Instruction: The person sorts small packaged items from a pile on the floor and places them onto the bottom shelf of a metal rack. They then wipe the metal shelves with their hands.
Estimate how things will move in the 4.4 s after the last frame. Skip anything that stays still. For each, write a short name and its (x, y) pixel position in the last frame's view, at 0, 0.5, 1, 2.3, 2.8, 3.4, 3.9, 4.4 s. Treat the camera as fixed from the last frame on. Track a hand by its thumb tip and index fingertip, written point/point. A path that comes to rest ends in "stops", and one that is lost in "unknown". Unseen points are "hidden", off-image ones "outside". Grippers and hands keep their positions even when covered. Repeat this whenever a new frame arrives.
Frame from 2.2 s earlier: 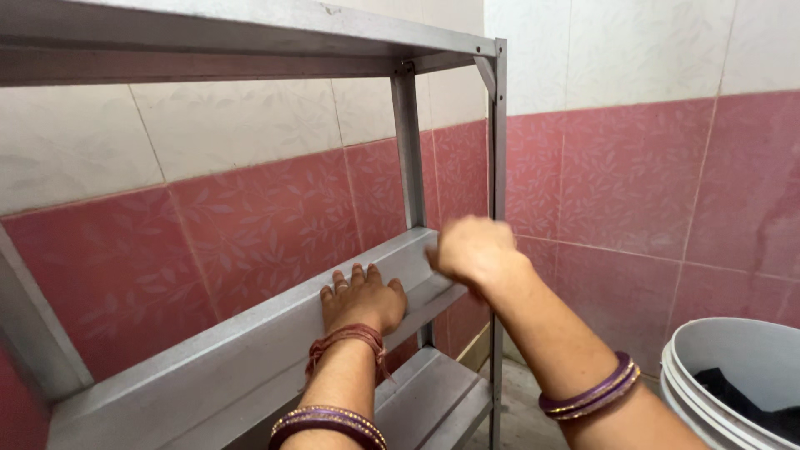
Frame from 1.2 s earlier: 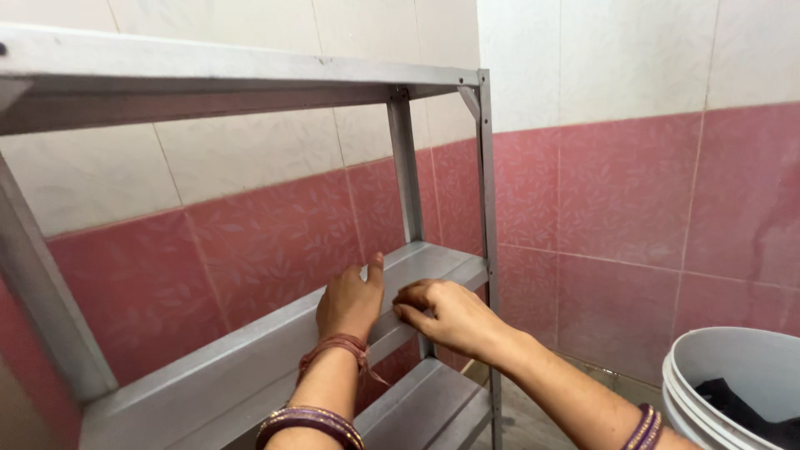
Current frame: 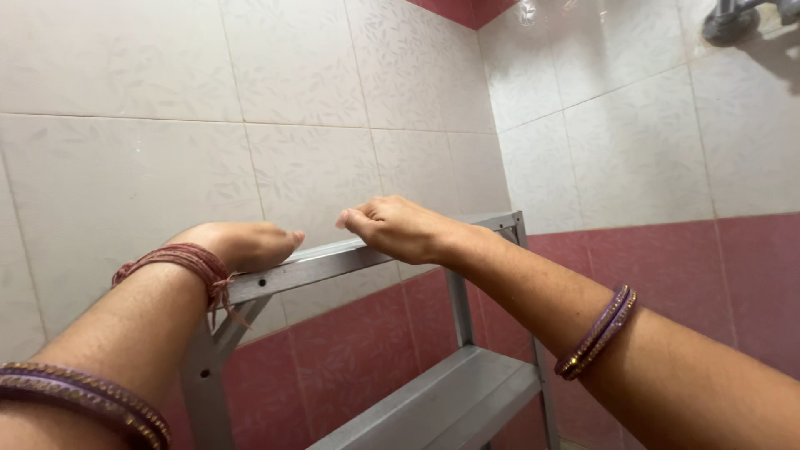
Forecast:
left hand: (300, 233)/(285, 245) (297, 210)/(286, 220) (263, 183)/(263, 218) (219, 240)/(199, 283) (224, 252)/(201, 298) (224, 267)/(208, 309) (339, 279)/(320, 280) (372, 257)/(342, 269)
right hand: (346, 214)/(346, 225) (298, 214)/(298, 228) (215, 277)/(207, 263) (240, 323)/(257, 296) (355, 257)/(382, 234) (325, 285)/(343, 267) (360, 276)/(371, 264) (359, 272)/(365, 261)

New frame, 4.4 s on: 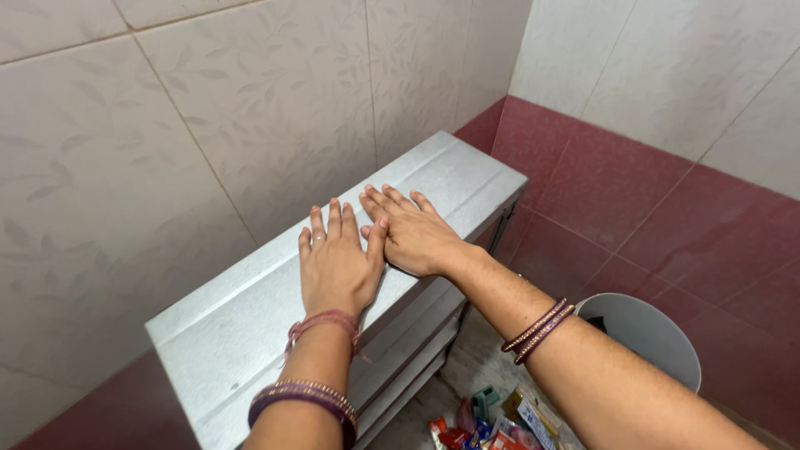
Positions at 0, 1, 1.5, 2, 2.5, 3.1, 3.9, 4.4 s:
left hand: (382, 223)/(343, 205) (375, 237)/(343, 208) (369, 239)/(339, 207) (362, 235)/(340, 208) (340, 250)/(292, 226) (241, 295)/(179, 279) (318, 291)/(271, 259) (324, 286)/(274, 255)
right hand: (366, 230)/(366, 194) (390, 220)/(378, 189) (408, 186)/(414, 150) (361, 218)/(358, 192) (354, 221)/(360, 190) (357, 219)/(363, 191) (362, 217)/(375, 185) (409, 212)/(433, 192)

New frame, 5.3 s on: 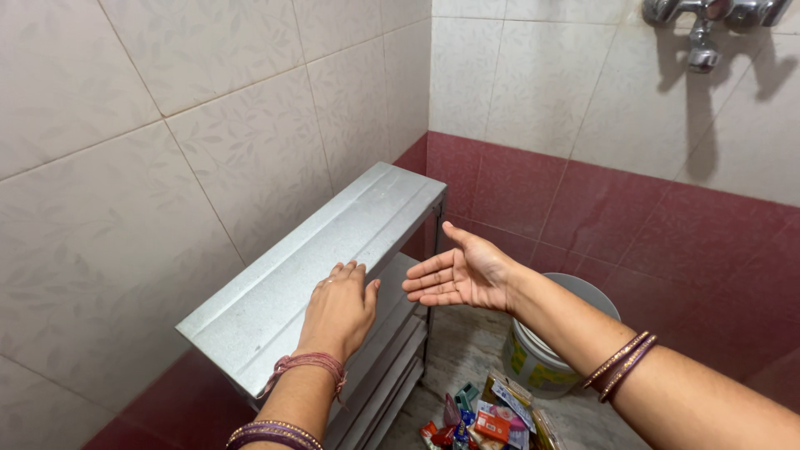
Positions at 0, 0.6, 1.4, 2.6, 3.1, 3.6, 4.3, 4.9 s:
left hand: (374, 280)/(360, 264) (483, 253)/(467, 265) (203, 260)/(205, 293) (199, 285)/(193, 306) (197, 295)/(190, 303) (221, 309)/(192, 302) (263, 286)/(233, 265) (331, 205)/(315, 197)
right hand: (449, 221)/(411, 274) (531, 237)/(496, 246) (233, 382)/(233, 332) (198, 367)/(189, 318) (198, 359)/(198, 317) (235, 313)/(234, 280) (325, 245)/(331, 216) (324, 255)/(325, 222)

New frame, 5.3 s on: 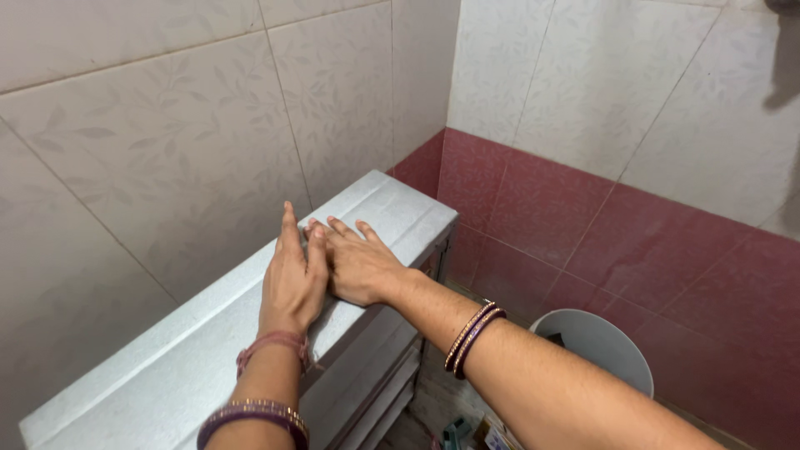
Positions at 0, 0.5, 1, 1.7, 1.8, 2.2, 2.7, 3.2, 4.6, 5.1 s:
left hand: (317, 229)/(285, 207) (379, 279)/(315, 230) (375, 276)/(312, 231) (379, 268)/(321, 227) (378, 266)/(320, 224) (372, 259)/(320, 222) (434, 285)/(435, 253) (463, 320)/(462, 297) (275, 331)/(269, 341) (273, 332)/(259, 335)
right hand: (315, 264)/(311, 226) (348, 208)/(355, 180) (430, 188)/(436, 188) (444, 198)/(419, 237) (439, 211)/(410, 254) (441, 261)/(388, 311) (426, 286)/(392, 314) (449, 297)/(413, 314) (297, 381)/(294, 353) (272, 398)/(261, 372)

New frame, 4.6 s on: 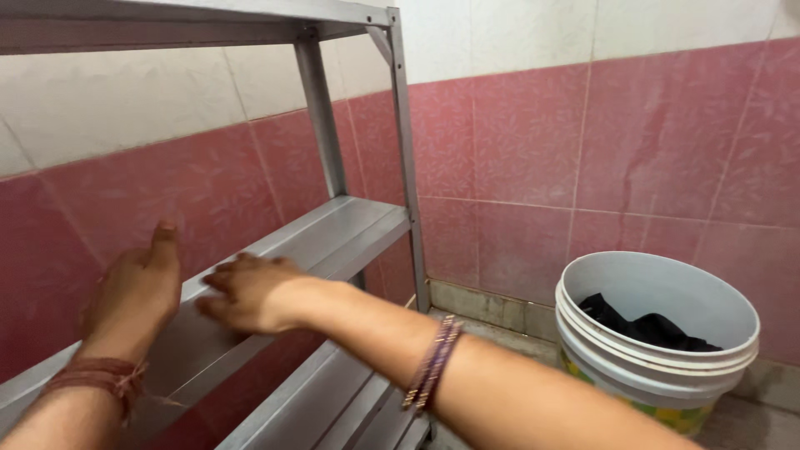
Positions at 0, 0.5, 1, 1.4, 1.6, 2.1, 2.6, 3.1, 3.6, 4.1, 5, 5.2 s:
left hand: (164, 224)/(169, 269) (167, 237)/(160, 275) (209, 266)/(174, 279) (225, 273)/(177, 276) (261, 214)/(231, 222) (267, 204)/(250, 214) (322, 239)/(279, 230) (318, 243)/(276, 232) (314, 240)/(271, 228) (278, 222)/(261, 223) (155, 279)/(91, 307) (152, 280)/(102, 307)
right hand: (203, 305)/(209, 279) (161, 345)/(154, 320) (217, 280)/(224, 251) (246, 255)/(256, 228) (259, 259)/(253, 234) (267, 242)/(265, 221) (305, 213)/(320, 195) (306, 210)/(328, 189) (334, 204)/(360, 183) (286, 228)/(290, 214) (269, 211)/(295, 208) (203, 277)/(209, 268)

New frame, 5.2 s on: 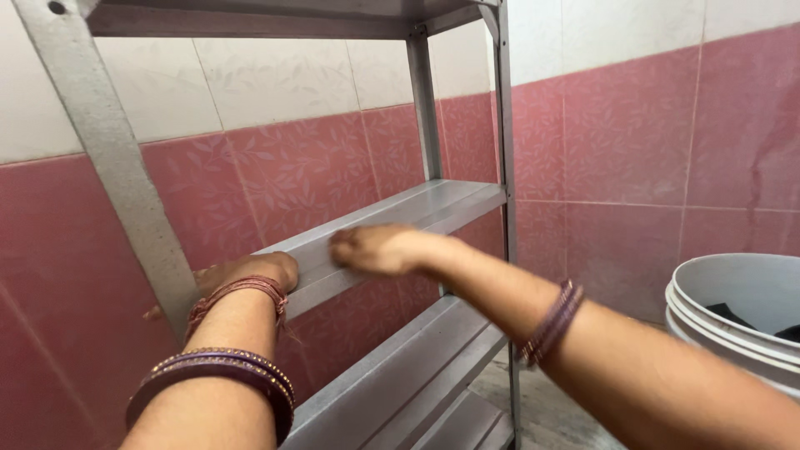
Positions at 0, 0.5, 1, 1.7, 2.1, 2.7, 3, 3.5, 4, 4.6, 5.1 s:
left hand: (297, 250)/(257, 271) (342, 232)/(331, 246) (416, 276)/(404, 252) (413, 367)/(386, 341) (340, 350)/(307, 337) (341, 384)/(286, 386) (353, 426)/(311, 403) (367, 445)/(323, 401) (362, 426)/(318, 410) (368, 415)/(332, 390) (404, 352)/(395, 334)
right hand: (336, 249)/(335, 249) (368, 269)/(346, 259) (439, 240)/(425, 272) (455, 319)/(429, 322) outside/(330, 447) (335, 446)/(323, 404) (339, 374)/(348, 350) (252, 446)/(243, 415) (319, 387)/(322, 350) (399, 350)/(412, 320) (406, 348)/(407, 324)

